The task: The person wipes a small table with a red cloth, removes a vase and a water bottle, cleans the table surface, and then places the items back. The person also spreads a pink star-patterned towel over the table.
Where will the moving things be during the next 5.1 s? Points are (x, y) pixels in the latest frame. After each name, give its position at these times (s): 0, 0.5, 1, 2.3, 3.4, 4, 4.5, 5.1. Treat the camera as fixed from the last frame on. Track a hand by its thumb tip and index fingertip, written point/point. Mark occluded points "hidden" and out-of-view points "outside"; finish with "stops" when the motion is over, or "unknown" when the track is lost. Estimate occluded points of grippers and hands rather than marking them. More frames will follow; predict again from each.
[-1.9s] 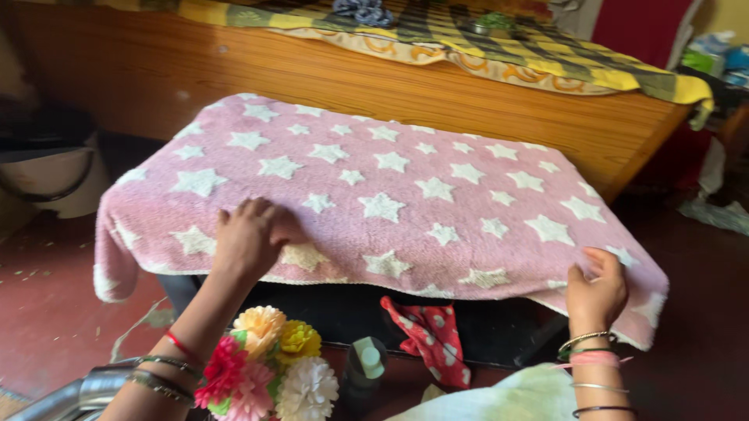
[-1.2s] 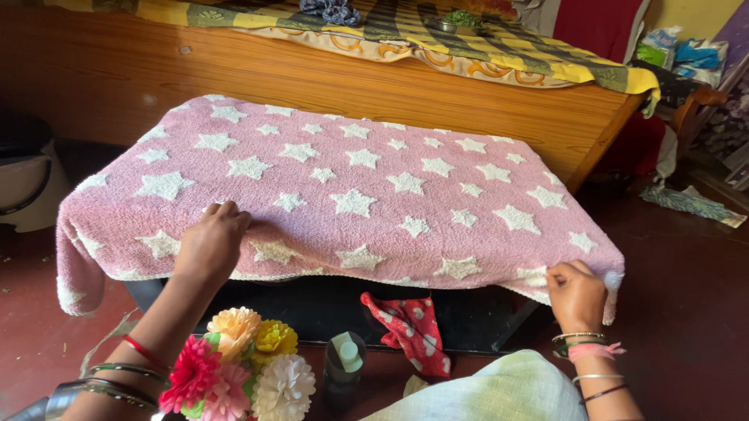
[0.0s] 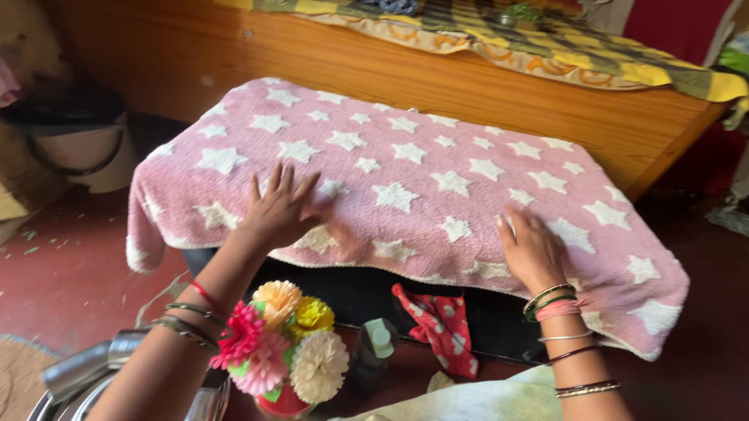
red cloth with white hearts: (439, 327) (439, 327) (442, 317) (433, 312) (482, 331) (447, 339) (390, 366) (412, 349)
grey water bottle with green cap: (372, 351) (372, 351) (372, 351) (394, 344) (421, 353) (415, 369) (359, 341) (380, 331)
left hand: (328, 220)/(320, 170) (306, 248)/(308, 193) (199, 285)/(198, 273) (406, 359)/(383, 309) (411, 315)/(386, 271) (391, 346)/(396, 287) (337, 342)/(331, 272) (373, 331)/(331, 278)
right hand: (499, 224)/(506, 204) (456, 254)/(462, 228) (434, 339)/(434, 322) (437, 322)/(441, 308) (448, 319)/(457, 280) (435, 285)/(401, 284) (354, 389)/(388, 302) (373, 370)/(389, 297)

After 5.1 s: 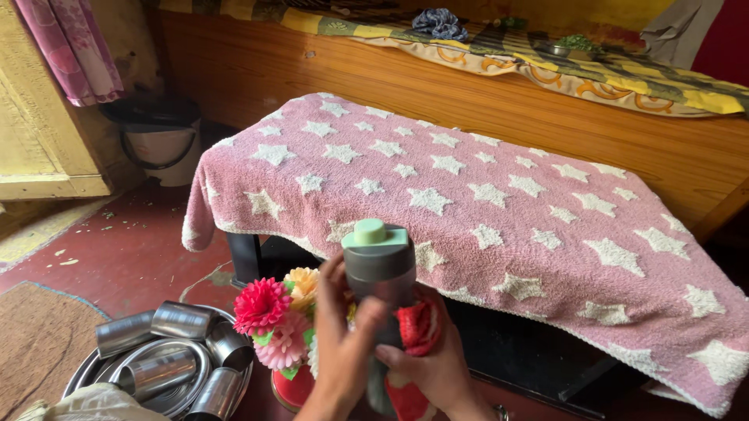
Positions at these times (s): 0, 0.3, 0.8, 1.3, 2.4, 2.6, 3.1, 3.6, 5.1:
red cloth with white hearts: (415, 333) (392, 328) (412, 346) (383, 335) (387, 329) (388, 349) (401, 350) (377, 350) (148, 266)
grey water bottle with green cap: (384, 304) (363, 309) (356, 330) (344, 296) (350, 301) (361, 313) (358, 333) (327, 318) (114, 222)
left hand: (377, 304)/(345, 257) (394, 324)/(364, 268) (336, 349)/(356, 272) (374, 306)/(344, 271) (372, 317)/(346, 271) (371, 327)/(345, 270) (346, 313)/(328, 262) (291, 311)/(305, 267) (149, 244)/(156, 244)
right hand: (377, 352)/(399, 289) (356, 369)/(406, 287) (398, 400)/(365, 316) (345, 381)/(392, 296) (349, 370)/(399, 300) (381, 340)/(390, 294) (391, 333)/(401, 299) (369, 387)/(363, 318) (126, 340)/(157, 262)

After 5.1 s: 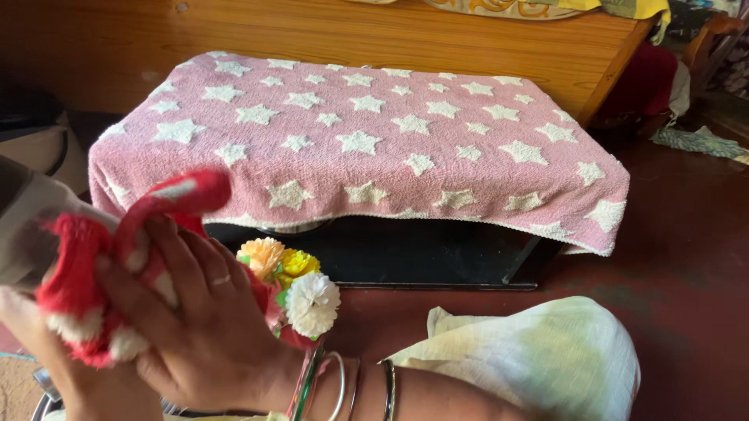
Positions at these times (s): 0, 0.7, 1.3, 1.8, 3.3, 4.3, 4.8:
red cloth with white hearts: (117, 263) (186, 278) (168, 268) (222, 295) (226, 250) (230, 311) (265, 329)
grey water bottle with green cap: (47, 234) (89, 249) (97, 248) (101, 264) (188, 246) (100, 252) (155, 281)
left hand: (101, 246)/(105, 246) (90, 262)/(80, 226) (113, 269)/(117, 228) (52, 280)/(92, 234) (219, 266)/(175, 245) (139, 264)/(121, 234) (156, 305)/(174, 236)
right hand: (122, 341)/(129, 255) (174, 258)/(176, 214) (151, 248)/(163, 219) (214, 325)/(204, 286) (226, 253)/(229, 228) (193, 373)/(204, 327) (248, 304)/(229, 288)

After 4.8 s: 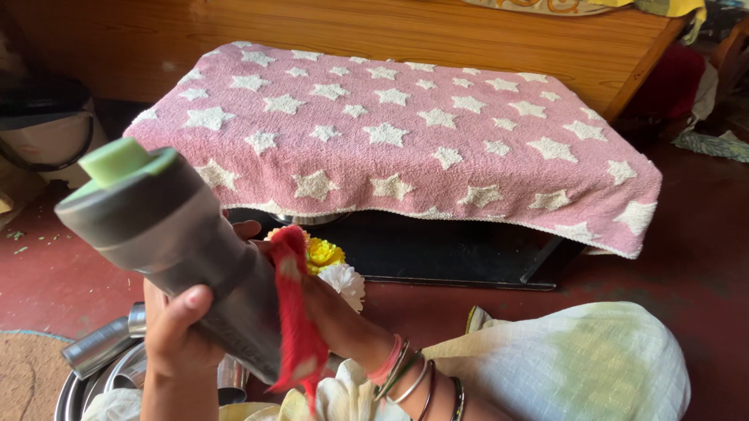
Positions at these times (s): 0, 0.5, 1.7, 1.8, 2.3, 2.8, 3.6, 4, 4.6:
red cloth with white hearts: (295, 316) (293, 270) (278, 321) (276, 322) (267, 299) (317, 324) (288, 276) (339, 309) (293, 309)
grey water bottle with green cap: (197, 260) (200, 234) (159, 264) (158, 262) (151, 266) (203, 311) (208, 258) (235, 303) (139, 294)
left hand: (200, 282)/(213, 216) (215, 270)/(221, 226) (162, 305)/(172, 234) (162, 292)/(174, 232) (189, 286)/(172, 237) (177, 339)/(192, 224) (261, 284)/(228, 250) (237, 338)/(210, 231) (159, 311)/(109, 251)
right hand: (281, 289)/(259, 273) (251, 323)/(252, 298) (261, 367)/(247, 278) (260, 364)/(250, 277) (234, 372)/(249, 304) (287, 319)/(258, 318) (285, 304)/(275, 279) (307, 294)/(272, 288) (302, 273)/(280, 283)

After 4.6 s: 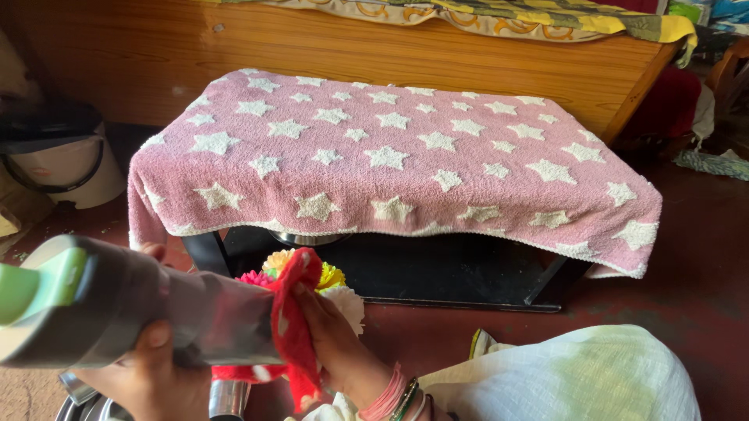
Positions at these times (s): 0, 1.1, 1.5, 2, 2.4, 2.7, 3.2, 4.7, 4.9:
red cloth with white hearts: (293, 325) (320, 290) (385, 258) (320, 297) (279, 277) (291, 278) (341, 313) (278, 301) (298, 302)
grey water bottle with green cap: (140, 310) (253, 306) (228, 309) (213, 310) (215, 314) (216, 319) (224, 299) (240, 294) (252, 301)
left hand: (159, 326)/(113, 267) (302, 317)/(267, 251) (289, 329)/(254, 253) (260, 328)/(229, 253) (269, 327)/(241, 259) (287, 326)/(257, 256) (269, 305)/(224, 240) (262, 301)/(235, 239) (289, 318)/(255, 243)
right hand: (302, 288)/(280, 299) (320, 287)/(313, 251) (389, 237)/(371, 214) (320, 265)/(305, 268) (318, 302)/(293, 271) (294, 296)/(288, 260) (336, 257)/(321, 250) (270, 308)/(273, 265) (298, 305)/(301, 267)

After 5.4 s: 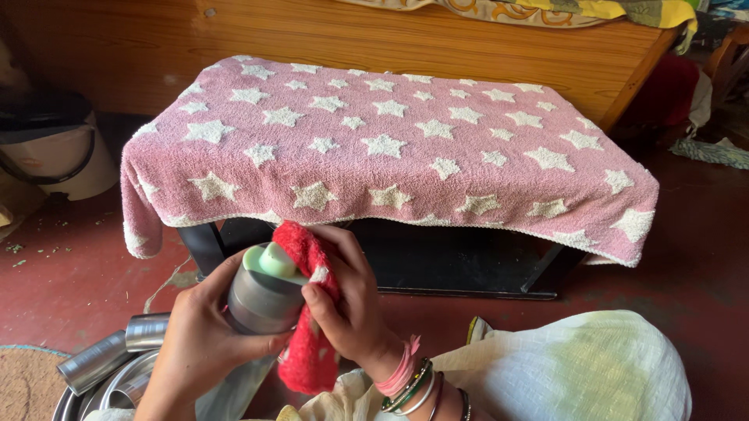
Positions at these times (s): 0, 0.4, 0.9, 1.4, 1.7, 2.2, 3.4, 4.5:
red cloth with white hearts: (310, 306) (289, 319) (313, 308) (273, 291) (262, 322) (294, 352) (306, 350) (376, 178)
grey water bottle with green cap: (255, 318) (244, 307) (256, 299) (193, 273) (173, 288) (131, 301) (183, 287) (289, 86)
left hand: (290, 336)/(265, 254) (293, 328)/(257, 251) (286, 321)/(253, 240) (250, 294)/(182, 242) (227, 309)/(158, 246) (101, 295)/(91, 237) (153, 278)/(170, 230) (319, 137)/(288, 97)
right hand: (305, 288)/(299, 248) (282, 317)/(289, 279) (308, 258)/(323, 264) (260, 314)/(277, 257) (254, 300)/(236, 256) (268, 378)/(241, 300) (278, 342)/(255, 297) (356, 156)/(355, 125)

